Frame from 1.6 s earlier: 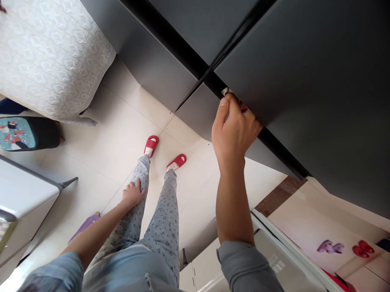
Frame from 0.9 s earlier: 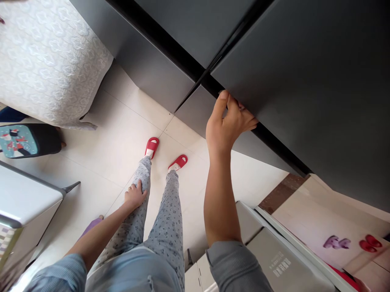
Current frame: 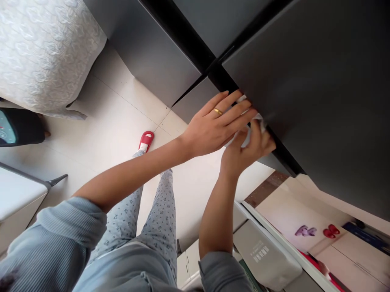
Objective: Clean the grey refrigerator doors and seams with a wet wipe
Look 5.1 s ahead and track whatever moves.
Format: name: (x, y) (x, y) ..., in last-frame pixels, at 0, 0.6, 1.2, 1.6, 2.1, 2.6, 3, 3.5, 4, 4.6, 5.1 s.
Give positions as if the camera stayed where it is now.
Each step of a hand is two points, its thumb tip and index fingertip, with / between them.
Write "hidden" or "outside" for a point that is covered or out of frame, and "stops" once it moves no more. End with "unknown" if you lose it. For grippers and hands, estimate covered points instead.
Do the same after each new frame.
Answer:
white wet wipe: (251, 122) (246, 118) (275, 153) (288, 164) (300, 197) (294, 186) (287, 165) (299, 176) (285, 162) (280, 152) (283, 156)
left hand: (237, 124)/(247, 113) (241, 108)/(230, 109) (277, 150)/(260, 148) (281, 164)/(270, 158) (296, 206)/(296, 203) (246, 149)/(256, 131) (241, 131)/(244, 104) (188, 153)/(191, 139) (149, 184)/(149, 178) (141, 188)/(142, 185) (141, 190)/(141, 187)
right hand: (250, 131)/(246, 118) (246, 128)/(236, 112) (278, 166)/(273, 148) (292, 179)/(288, 163) (307, 213)/(308, 196) (294, 186)/(296, 182) (285, 170)/(279, 157) (301, 182)/(300, 173) (291, 168)/(289, 162) (286, 155)/(269, 151) (291, 162)/(282, 158)

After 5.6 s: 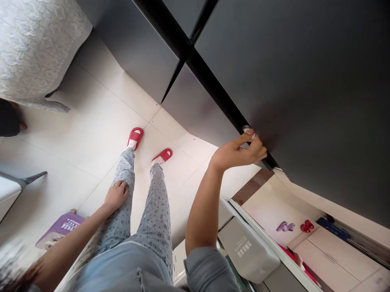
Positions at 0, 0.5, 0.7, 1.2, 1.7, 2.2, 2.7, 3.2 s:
white wet wipe: (248, 131) (246, 131) (244, 130) (211, 82) (203, 71) (174, 131) (186, 77) (147, 56)
left hand: (125, 188)/(127, 185) (122, 186)/(125, 184) (121, 186)/(124, 184) (119, 187)/(121, 185) (120, 187)/(123, 185) (120, 187)/(123, 185) (120, 186)/(123, 184) (119, 183)/(122, 181)
right hand: (256, 131)/(242, 130) (247, 130)/(246, 133) (250, 127)/(243, 130) (217, 83)/(214, 87) (211, 83)/(208, 69) (188, 124)/(184, 128) (192, 82)/(189, 72) (153, 73)/(145, 65)

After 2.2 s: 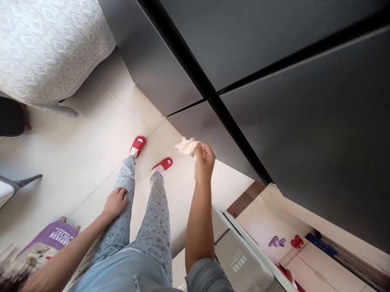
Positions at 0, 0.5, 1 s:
white wet wipe: (188, 147) (205, 108) (179, 91)
right hand: (202, 142)/(196, 144) (211, 113)/(207, 103) (183, 105)/(174, 96)

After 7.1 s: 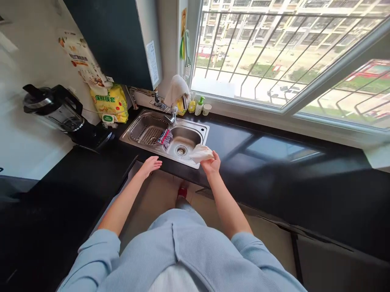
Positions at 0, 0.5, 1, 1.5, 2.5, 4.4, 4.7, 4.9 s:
white wet wipe: (200, 153) (184, 126) (181, 122) (180, 122) (186, 125) (185, 130) stops
left hand: (158, 158)/(159, 159) (169, 117)/(170, 120) (169, 117)/(171, 120) (171, 117)/(174, 121) (186, 122)/(187, 126) (184, 123)/(187, 126) unknown
right hand: (211, 152)/(208, 149) (194, 120)/(189, 118) (189, 117)/(186, 115) (190, 115)/(186, 116) (187, 121)/(185, 125) (183, 127)/(184, 126) (189, 125)/(186, 127) (191, 126)/(188, 129)

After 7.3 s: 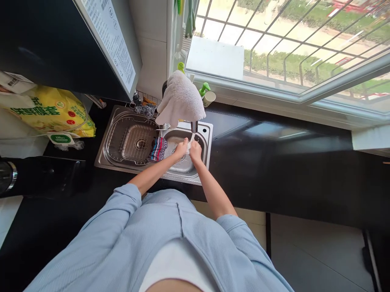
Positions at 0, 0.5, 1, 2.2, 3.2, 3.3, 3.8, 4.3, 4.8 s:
left hand: (185, 136)/(187, 144) (191, 142)/(187, 146) (186, 136)/(185, 144) (181, 139)/(180, 141) (190, 146)/(186, 147) (188, 145)/(184, 147) (190, 142)/(188, 146) (184, 146)/(180, 149) (194, 148)/(193, 154)
right hand: (192, 140)/(190, 146) (193, 139)/(192, 146) (183, 149)/(184, 146) (197, 142)/(193, 149) (183, 154)/(186, 155) (185, 153)/(188, 155) unknown

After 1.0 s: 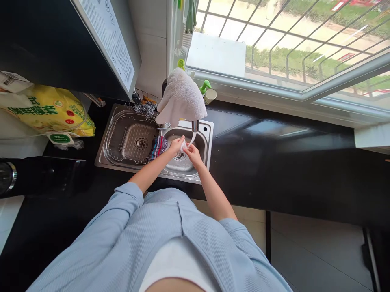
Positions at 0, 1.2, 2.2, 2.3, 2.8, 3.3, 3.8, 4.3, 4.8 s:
white wet wipe: (183, 146) (185, 144) (187, 150) (186, 149) (188, 145) (185, 150) (192, 150) (189, 150) (187, 148)
left hand: (186, 135)/(185, 143) (181, 138)/(180, 140) (190, 145)/(187, 146) (189, 144)/(185, 146) (190, 141)/(189, 145) (185, 145)/(180, 148) (195, 147)/(193, 153) (190, 141)/(187, 144) (184, 144)/(179, 136)
right hand: (183, 148)/(185, 145) (197, 141)/(194, 148) (184, 153)/(186, 154) (186, 152)/(188, 154) unknown

